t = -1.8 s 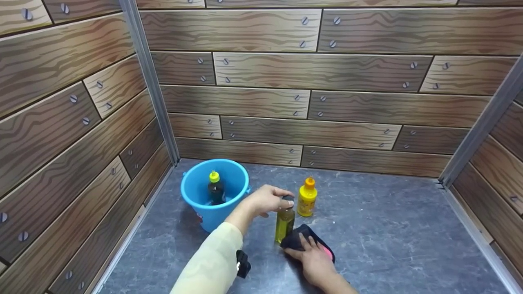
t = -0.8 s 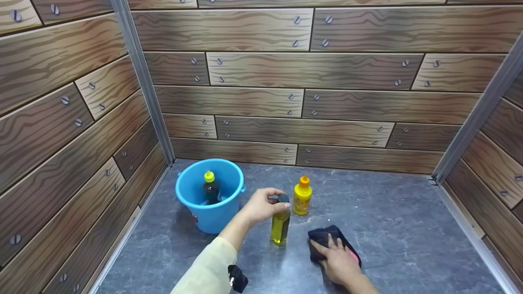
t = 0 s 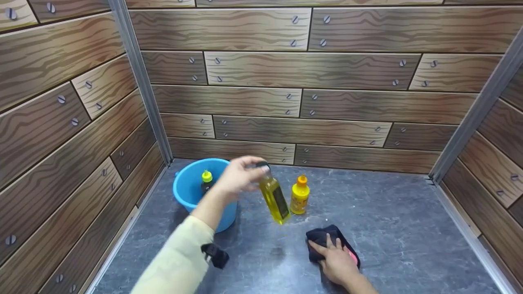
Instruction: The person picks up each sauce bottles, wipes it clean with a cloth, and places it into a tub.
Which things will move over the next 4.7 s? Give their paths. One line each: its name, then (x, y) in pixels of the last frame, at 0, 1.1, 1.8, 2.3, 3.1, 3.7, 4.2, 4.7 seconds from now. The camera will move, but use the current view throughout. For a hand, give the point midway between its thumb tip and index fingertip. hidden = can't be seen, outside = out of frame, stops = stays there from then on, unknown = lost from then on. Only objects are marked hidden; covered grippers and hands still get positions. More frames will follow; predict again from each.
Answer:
olive oil bottle with dark cap: (274, 196) (216, 166) (224, 184) stops
left hand: (275, 170) (217, 145) (233, 164) (234, 169) (242, 153) (294, 155) (307, 170) (310, 180)

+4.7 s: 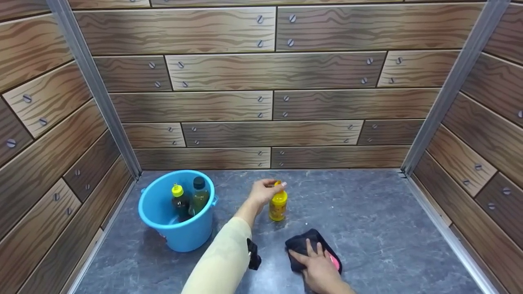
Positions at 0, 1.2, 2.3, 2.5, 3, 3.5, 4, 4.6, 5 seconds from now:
yellow bottle with orange cap: (278, 203) (266, 219) (252, 234) stops
black and pink cloth: (312, 250) (313, 251) (313, 250) (310, 245) (287, 236) (265, 233) (259, 232) stops
left hand: (287, 185) (277, 200) (263, 216) stops
right hand: (301, 262) (302, 260) (304, 256) (305, 251) (290, 242) (269, 246) (260, 242) stops

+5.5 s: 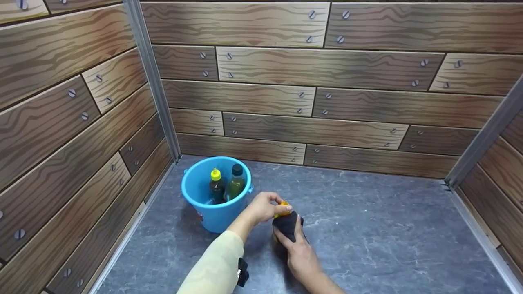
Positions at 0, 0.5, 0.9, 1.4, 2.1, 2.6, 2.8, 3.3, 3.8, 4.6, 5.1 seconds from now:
yellow bottle with orange cap: (281, 221) (283, 222) (283, 223) (284, 225) (290, 228) stops
black and pink cloth: (287, 227) (297, 241) (301, 243) (307, 245) (318, 237) (310, 236) (307, 234) (302, 229) (298, 226) stops
right hand: (288, 240) (289, 251) (293, 254) (302, 256) (320, 247) (314, 247) (311, 247) (306, 242) (301, 237) (296, 235) (296, 238)

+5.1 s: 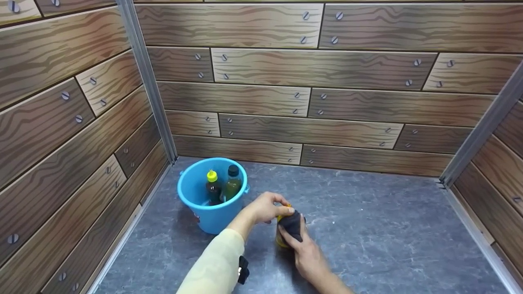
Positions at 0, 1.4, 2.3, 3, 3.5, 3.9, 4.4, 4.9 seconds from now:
black and pink cloth: (291, 226) (302, 241) (309, 244) (318, 236) (317, 234) (312, 232) (302, 228) (297, 225)
right hand: (292, 238) (294, 254) (303, 257) (322, 247) (321, 244) (316, 243) (307, 242) (300, 237)

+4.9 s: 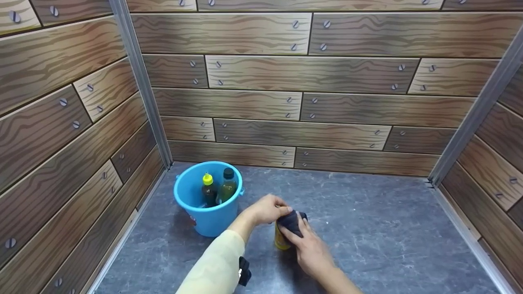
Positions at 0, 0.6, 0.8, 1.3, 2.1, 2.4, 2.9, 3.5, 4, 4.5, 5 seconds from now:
black and pink cloth: (291, 225) (289, 225) (289, 227) (290, 231) (296, 239) (301, 244) (304, 245) (313, 246) (321, 243) (312, 238) (296, 231)
right hand: (294, 236) (293, 239) (293, 240) (291, 243) (293, 250) (293, 256) (296, 259) (308, 256) (318, 248) (314, 248) (301, 245)

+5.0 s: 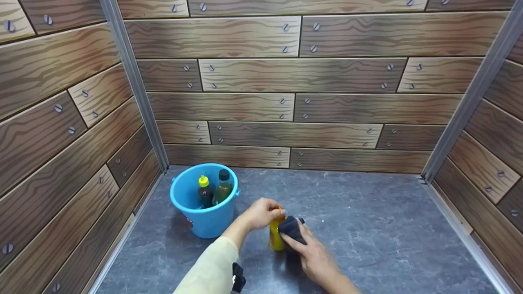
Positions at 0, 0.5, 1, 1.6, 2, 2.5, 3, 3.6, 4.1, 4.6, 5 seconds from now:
black and pink cloth: (292, 229) (286, 225) (284, 226) (284, 229) (285, 232) (294, 242) (298, 244) (302, 244) (307, 244) (311, 243) (307, 239)
right hand: (297, 243) (290, 239) (287, 239) (287, 243) (287, 245) (289, 253) (290, 257) (296, 259) (303, 258) (307, 251) (309, 247)

